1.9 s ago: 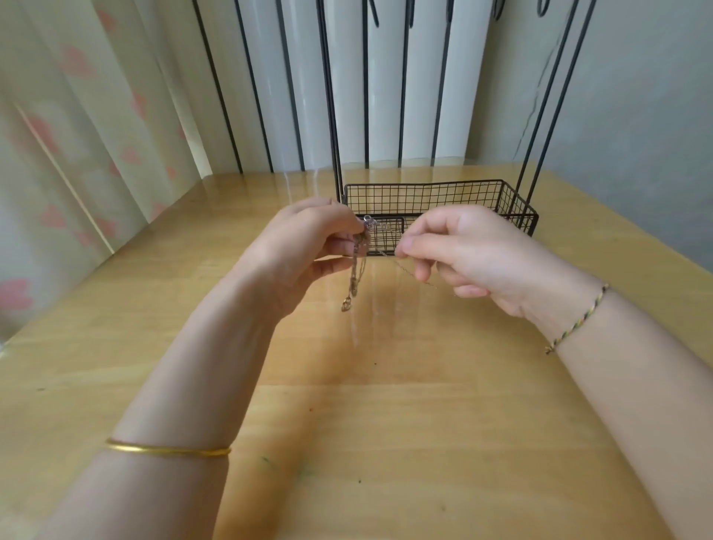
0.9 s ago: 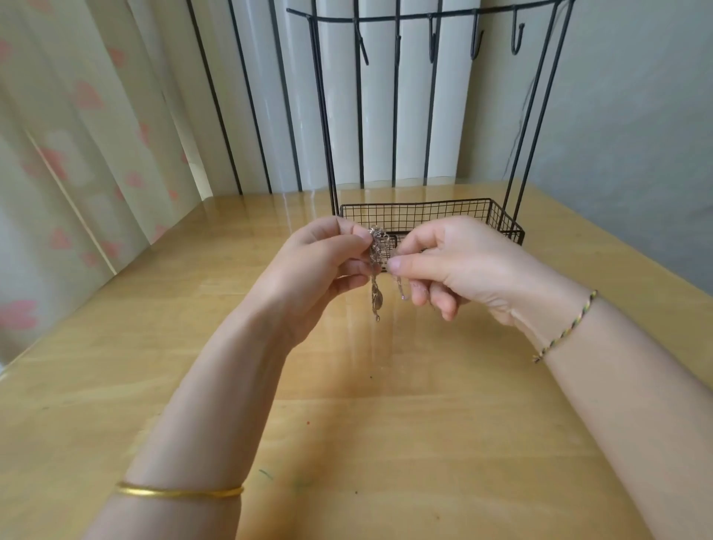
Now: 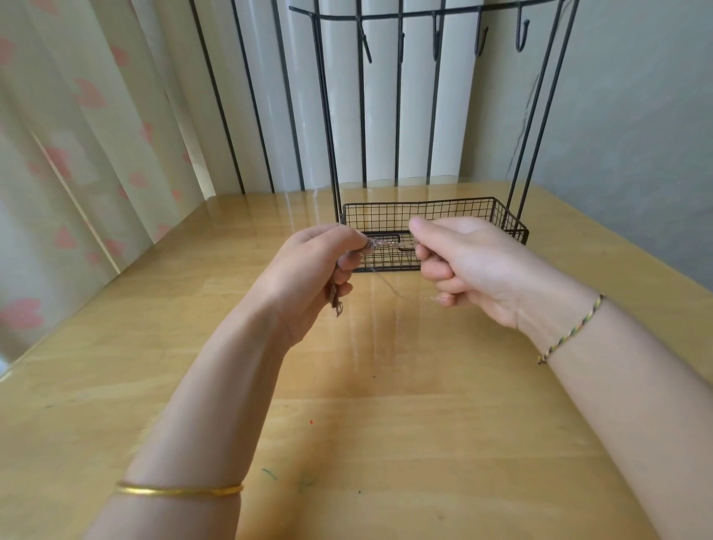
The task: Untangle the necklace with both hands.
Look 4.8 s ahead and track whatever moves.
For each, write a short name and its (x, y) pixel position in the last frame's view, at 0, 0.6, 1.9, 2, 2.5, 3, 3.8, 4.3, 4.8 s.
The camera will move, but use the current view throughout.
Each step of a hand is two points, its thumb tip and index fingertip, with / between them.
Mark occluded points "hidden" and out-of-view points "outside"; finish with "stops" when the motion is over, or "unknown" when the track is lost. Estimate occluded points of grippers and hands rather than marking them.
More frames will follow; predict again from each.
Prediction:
tangled metal necklace: (373, 249) (373, 257) (362, 261) (363, 258) (375, 266) (374, 257) (364, 264) (358, 259) (373, 260)
left hand: (363, 240)/(362, 252) (360, 242)/(363, 252) (350, 221)/(361, 238) (355, 223)/(362, 242) (380, 240)/(385, 254) (368, 237)/(375, 248) (352, 244)/(362, 251) (356, 244)/(355, 242) (372, 244)/(372, 233)
right hand: (403, 217)/(414, 251) (407, 232)/(409, 247) (397, 249)/(400, 245) (379, 258)/(381, 258) (392, 229)/(395, 235) (390, 251)/(395, 252) (439, 201)/(442, 209) (437, 221)/(451, 223) (382, 242)/(382, 253)

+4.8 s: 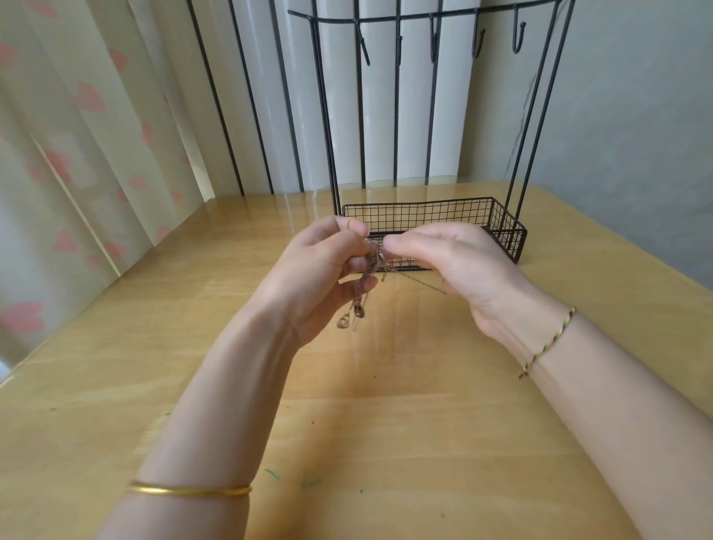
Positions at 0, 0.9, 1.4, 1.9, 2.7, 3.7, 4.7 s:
tangled metal necklace: (372, 262) (369, 257) (343, 258) (339, 263) (359, 246) (366, 256) (386, 267)
left hand: (372, 245)/(371, 234) (340, 234)/(350, 232) (324, 232)/(331, 208) (321, 248)/(312, 196) (333, 190)/(318, 189) (366, 207)/(386, 218) (377, 234)/(380, 237)
right hand: (381, 243)/(381, 254) (416, 252)/(416, 254) (447, 241)/(448, 241) (429, 230)/(432, 217) (444, 281)/(425, 265) (366, 250)/(363, 248) (388, 234)/(387, 230)

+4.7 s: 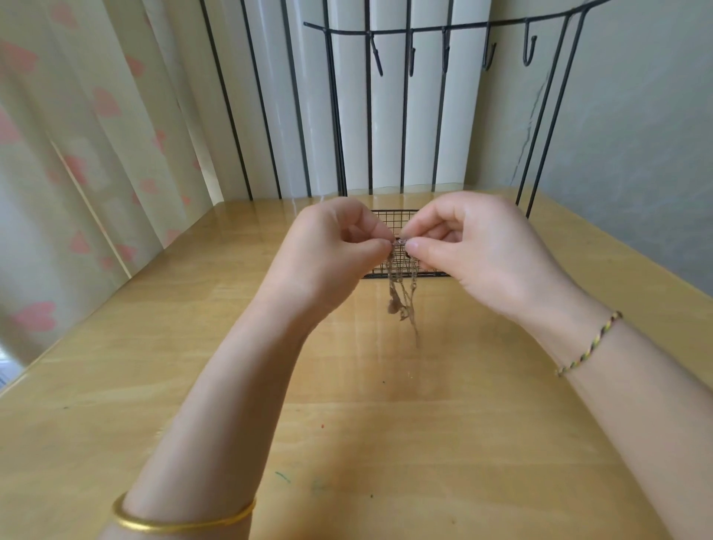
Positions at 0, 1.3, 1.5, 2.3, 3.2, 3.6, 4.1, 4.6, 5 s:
tangled metal necklace: (398, 273) (381, 257) (384, 257) (381, 253) (368, 259) (383, 261) (382, 250) (378, 259) (380, 258)
left hand: (389, 241)/(392, 243) (364, 252)/(375, 244) (363, 257)/(376, 256) (368, 250)/(375, 243) (374, 229)/(381, 210) (385, 230)/(382, 214) (374, 241)/(378, 225) (375, 249)/(380, 226) (376, 246)/(391, 218)
right hand: (400, 241)/(399, 237) (469, 233)/(462, 212) (480, 221)/(456, 212) (410, 242)/(409, 253) (394, 268)/(385, 269) (383, 244)/(385, 246) (408, 231)/(403, 245) (416, 242)/(417, 248) (388, 260)/(376, 252)

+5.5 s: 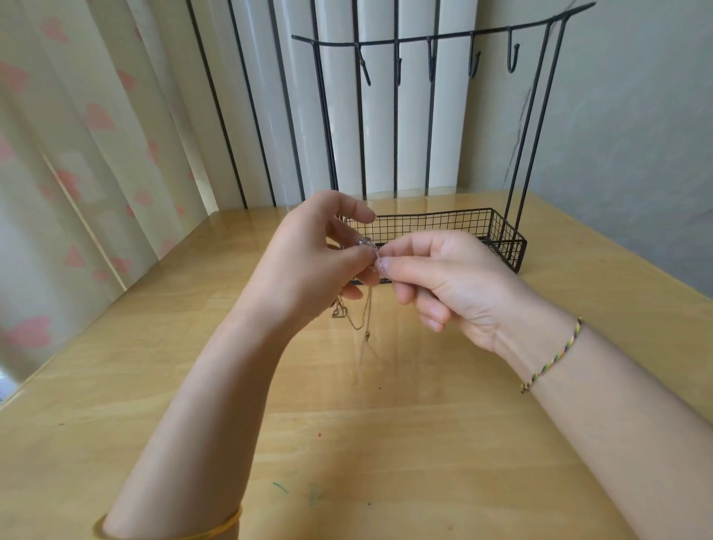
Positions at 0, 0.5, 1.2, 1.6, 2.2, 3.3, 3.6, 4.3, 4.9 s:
tangled metal necklace: (371, 265) (378, 274) (371, 264) (376, 261) (376, 264) (366, 258) (363, 258) (378, 397) (395, 421)
left hand: (372, 250)/(378, 220) (373, 247)/(379, 220) (352, 253)/(364, 251) (349, 257)/(353, 261) (346, 242)/(352, 237) (317, 241)/(330, 235) (331, 246)/(326, 236) (390, 360)/(388, 363) (398, 365)/(378, 346)
right hand: (375, 263)/(375, 265) (378, 255)/(383, 256) (407, 247)/(408, 250) (409, 243)/(422, 242) (396, 249)/(397, 240) (413, 241)/(407, 261) (416, 230)/(406, 240) (444, 344)/(431, 350) (377, 397)/(398, 389)

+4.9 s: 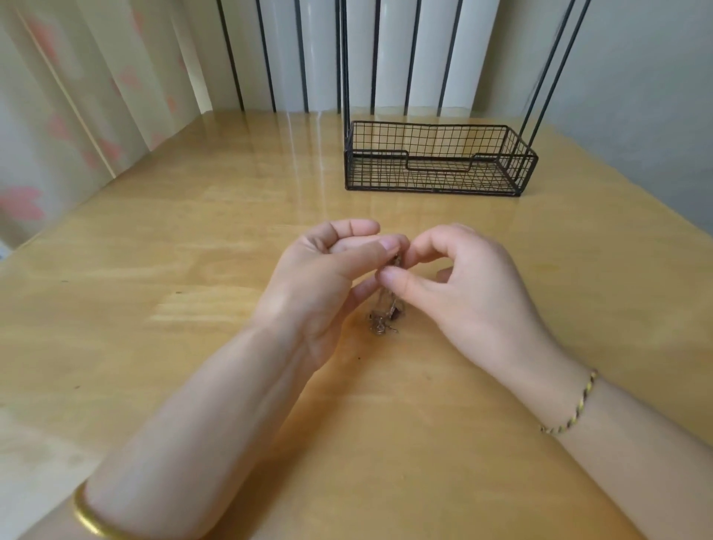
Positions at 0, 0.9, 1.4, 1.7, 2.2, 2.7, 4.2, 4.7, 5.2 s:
tangled metal necklace: (390, 292) (418, 258) (402, 260) (397, 262) (409, 267) (401, 263) (377, 257) (385, 263) (399, 267)
left hand: (399, 240)/(381, 222) (409, 241)/(405, 243) (406, 242)/(399, 254) (389, 240)/(381, 254) (413, 250)/(409, 250) (392, 238)/(393, 250) (358, 234)/(365, 212) (363, 248)/(394, 247) (399, 260)/(402, 265)
right hand: (375, 269)/(395, 266) (426, 234)/(420, 243) (419, 238)/(415, 248) (417, 239)/(412, 253) (415, 239)/(412, 257) (416, 231)/(426, 269) (425, 258)/(406, 242) (407, 263)/(411, 263) (417, 254)/(416, 247)

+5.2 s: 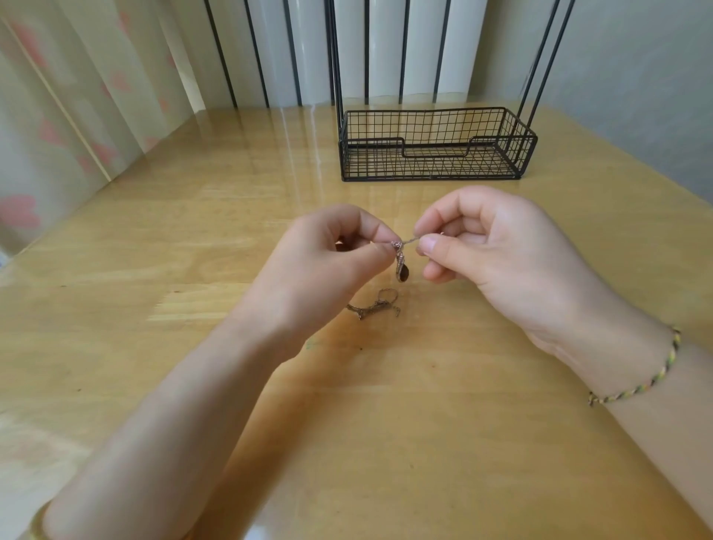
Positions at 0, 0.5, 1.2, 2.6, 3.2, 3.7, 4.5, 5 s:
tangled metal necklace: (398, 254) (399, 251) (385, 257) (411, 254) (421, 255) (402, 254) (406, 254) (414, 253)
left hand: (397, 246)/(400, 252) (391, 241)/(400, 254) (387, 238)/(394, 244) (410, 245)/(415, 239) (405, 247)/(412, 241) (377, 220)/(379, 234) (390, 229)/(402, 212) (400, 259)/(411, 244)
right hand: (415, 240)/(413, 232) (405, 250)/(403, 245) (399, 245)/(405, 245) (415, 250)/(420, 246) (413, 245)/(415, 247) (428, 231)/(432, 233) (422, 244)/(425, 240) (422, 237)/(432, 230)

